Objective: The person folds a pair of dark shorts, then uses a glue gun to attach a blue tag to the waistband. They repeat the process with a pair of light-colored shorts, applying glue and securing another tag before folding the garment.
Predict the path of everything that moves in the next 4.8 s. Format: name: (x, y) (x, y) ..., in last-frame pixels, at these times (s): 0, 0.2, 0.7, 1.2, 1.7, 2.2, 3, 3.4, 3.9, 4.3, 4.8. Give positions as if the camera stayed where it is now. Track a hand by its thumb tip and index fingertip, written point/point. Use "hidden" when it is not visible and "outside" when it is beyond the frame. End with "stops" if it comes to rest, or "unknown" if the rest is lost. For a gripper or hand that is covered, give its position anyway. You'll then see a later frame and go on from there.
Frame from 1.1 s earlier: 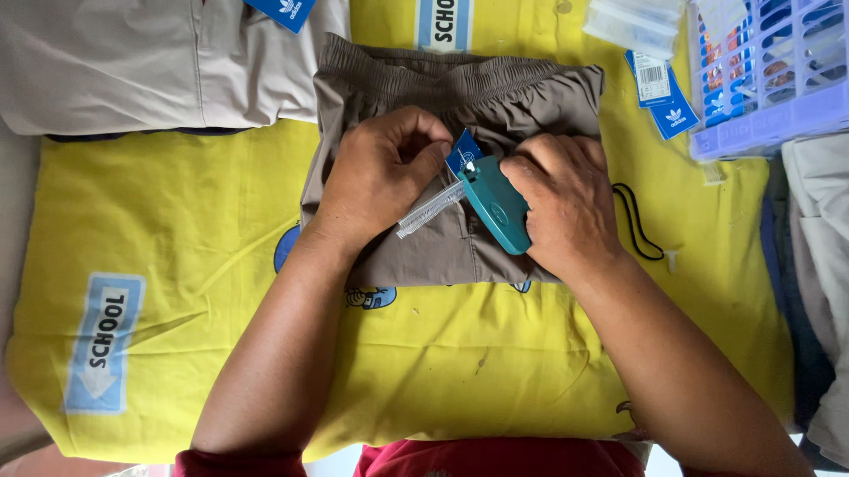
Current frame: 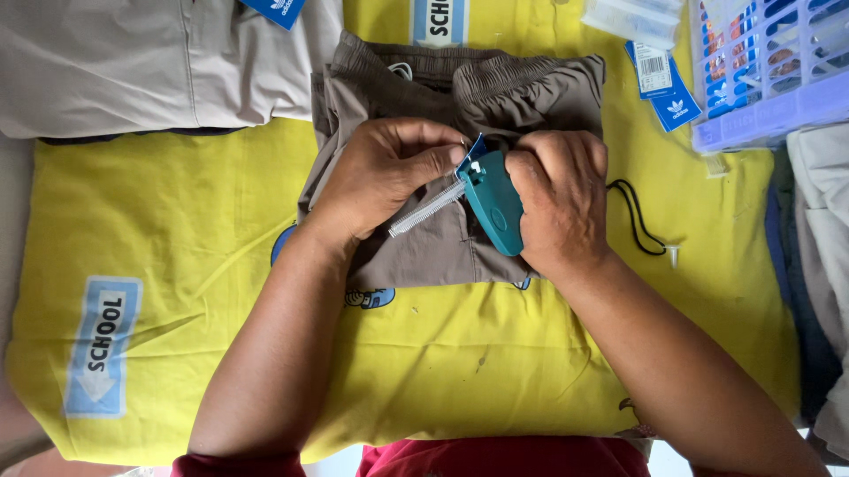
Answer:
teal tagging gun: (494, 201) (494, 205) (499, 204) (500, 211) (503, 216) (507, 215) (511, 227) (503, 215) (496, 206) (569, 186) (643, 129)
blue Adidas tag: (471, 155) (471, 162) (471, 160) (472, 171) (475, 181) (479, 178) (481, 182) (472, 169) (467, 154) (477, 168) (486, 175)
left hand: (467, 155)/(468, 142) (465, 166)/(468, 149) (467, 162)/(471, 133) (469, 171)/(468, 155) (474, 194)/(478, 172) (473, 200)/(487, 166) (476, 205)/(490, 170) (472, 206)/(481, 161) (454, 166)/(447, 153) (433, 143)/(432, 150) (444, 175)/(452, 111)
right hand: (523, 158)/(505, 168) (523, 157)/(501, 172) (510, 166)/(503, 171) (503, 174)/(503, 176) (501, 170)/(495, 178) (500, 167)/(494, 175) (491, 191)/(511, 204) (486, 185)/(497, 183) (521, 191)/(499, 171) (557, 181)/(586, 172) (614, 165)/(680, 139)

